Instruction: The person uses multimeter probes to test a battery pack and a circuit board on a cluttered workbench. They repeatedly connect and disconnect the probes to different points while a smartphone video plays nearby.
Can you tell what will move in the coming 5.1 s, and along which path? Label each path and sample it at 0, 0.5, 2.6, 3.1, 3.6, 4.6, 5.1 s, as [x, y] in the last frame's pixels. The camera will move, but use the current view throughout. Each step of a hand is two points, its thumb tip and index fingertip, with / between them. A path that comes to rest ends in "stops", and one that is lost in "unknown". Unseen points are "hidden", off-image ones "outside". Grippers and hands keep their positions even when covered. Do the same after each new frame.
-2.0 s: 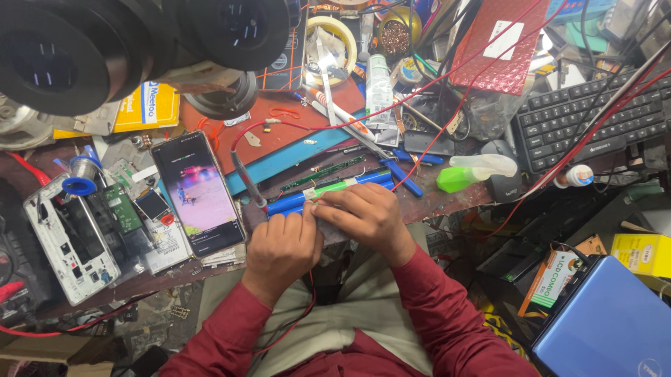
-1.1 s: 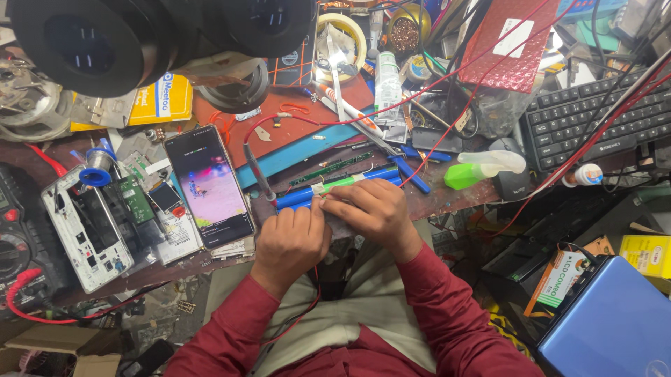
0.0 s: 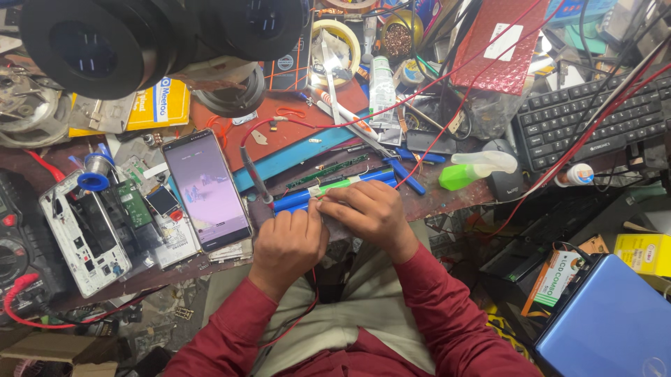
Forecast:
right hand: [332, 208]/[321, 203] [332, 208]/[321, 203] [329, 207]/[321, 203] [330, 207]/[321, 203] [329, 205]/[320, 203] [343, 202]/[330, 202] [343, 192]/[333, 198]

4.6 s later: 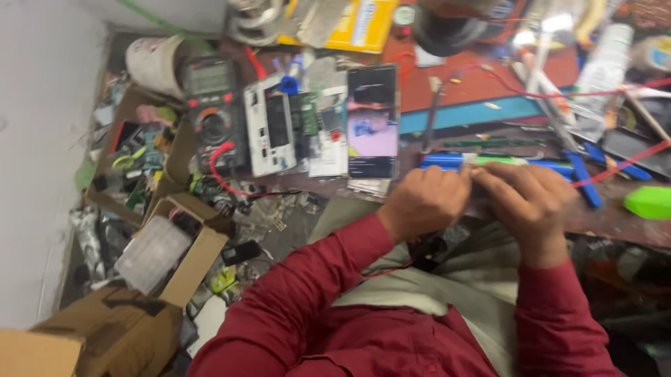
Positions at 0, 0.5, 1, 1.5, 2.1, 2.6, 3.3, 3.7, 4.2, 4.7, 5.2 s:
thin red wire: [624, 165] [603, 171] [611, 176] [584, 193] [580, 194] [574, 195] [579, 195] [588, 188] [620, 190] [589, 243] [578, 229]
left hand: [461, 184]/[459, 174] [459, 183]/[463, 164] [464, 189]/[465, 165] [468, 192]/[467, 173] [468, 196]/[466, 180] [473, 194]/[469, 182] [465, 191]/[466, 167] [464, 192]/[466, 167] [465, 205]/[453, 201] [402, 259]/[372, 254] [383, 278]/[376, 270]
right hand: [490, 179]/[478, 174] [495, 169]/[481, 172] [474, 181]/[484, 173] [348, 192]/[355, 143] [359, 206]/[360, 178] [390, 194]/[399, 184] [511, 184]/[504, 196] [548, 170]/[530, 174] [611, 182]/[588, 172] [529, 244]/[524, 248] [491, 300]/[499, 273]

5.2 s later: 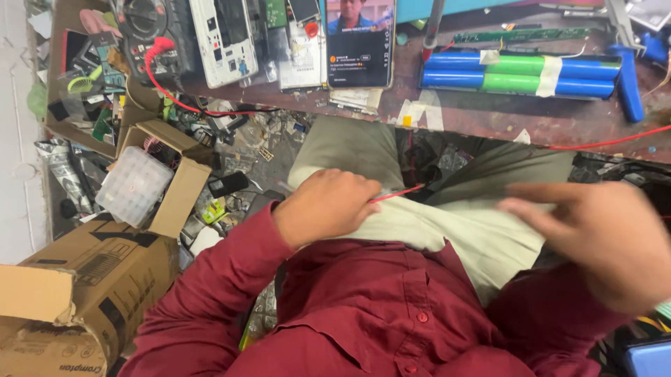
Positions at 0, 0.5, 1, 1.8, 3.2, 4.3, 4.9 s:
grey multimeter probe with red lead: hidden hidden hidden [265, 233] [244, 238] hidden [31, 235]
grey multimeter probe with black lead: hidden [433, 186] [468, 218] [430, 148] [369, 185] [392, 259] [382, 231]
left hand: [371, 207]/[363, 198] [404, 229]/[403, 176] [209, 123]/[222, 128] [366, 228]/[350, 224] [339, 249]/[324, 244] [134, 171]/[135, 177] outside/[17, 242]
right hand: [491, 228]/[501, 200] [450, 167]/[429, 168] [464, 235]/[473, 216] [460, 142]/[430, 140] [395, 166]/[375, 158] [369, 171]/[352, 200] [389, 242]/[371, 215]

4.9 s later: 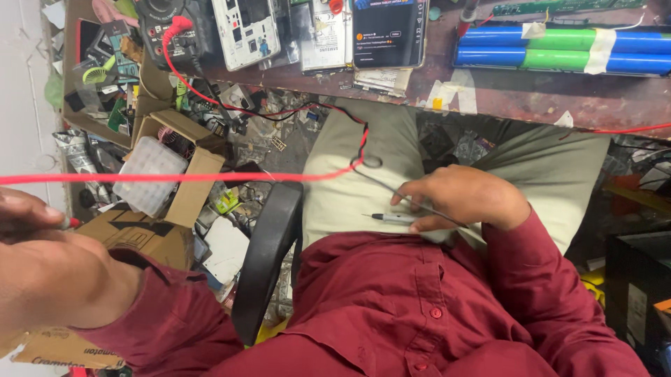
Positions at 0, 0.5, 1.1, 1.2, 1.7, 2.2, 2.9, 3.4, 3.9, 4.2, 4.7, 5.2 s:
grey multimeter probe with red lead: [58, 220] [152, 215] [266, 209] [259, 207] [312, 202] [138, 212] [380, 188] [418, 290] [409, 117] [426, 103] [427, 101] [447, 101]
grey multimeter probe with black lead: [404, 219] [349, 196] [380, 197] [375, 191] [509, 238] [596, 240] outside outside [623, 145] [606, 137] [596, 141] [642, 111]
left hand: outside/[45, 227] outside/[366, 358] [352, 209]/[336, 194] [340, 210]/[329, 198] [424, 252]/[416, 212] [139, 173]/[135, 127] [365, 180]/[341, 74] [429, 333]/[457, 315] [463, 101]/[446, 75] [462, 86]/[455, 63] [457, 85]/[452, 62] [472, 78]/[462, 61]
right hand: [411, 230]/[392, 203] [369, 217]/[348, 181] [380, 208]/[364, 188] [404, 216]/[382, 202] [486, 262]/[460, 212] outside outside outside [564, 123]/[574, 86] [552, 113]/[558, 80] [545, 115]/[555, 82] [578, 80]/[566, 63]

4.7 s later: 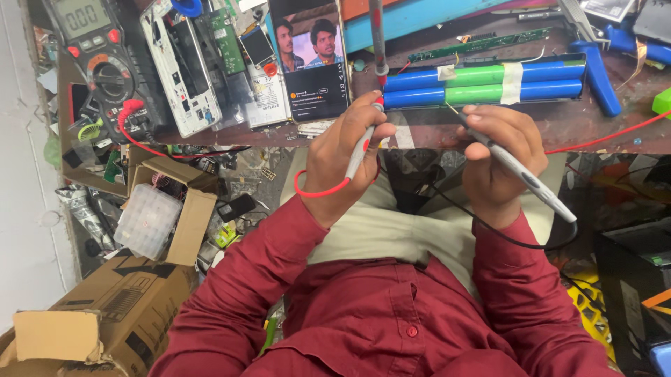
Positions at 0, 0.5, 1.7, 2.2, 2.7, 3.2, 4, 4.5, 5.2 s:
grey multimeter probe with red lead: [362, 147] [379, 145] [405, 135] [407, 135] [404, 137] [407, 137] [407, 139] [406, 140] [397, 147]
grey multimeter probe with black lead: [517, 169] [551, 139] [522, 105] [523, 98] [519, 110] [522, 110] [524, 111] [520, 113] [546, 117]
left hand: [389, 128]/[374, 113] [401, 121]/[383, 111] [417, 116]/[396, 106] [415, 114]/[396, 104] [417, 114]/[394, 105] [418, 115]/[396, 105] [419, 116]/[397, 107] [419, 116]/[395, 106] [416, 127]/[395, 115]
right hand: [466, 150]/[476, 116] [489, 116]/[483, 98] [467, 82]/[468, 88] [469, 75]/[470, 83] [467, 85]/[467, 86] [469, 85]/[472, 88] [469, 86]/[472, 86] [467, 86]/[469, 87] [490, 96]/[483, 89]

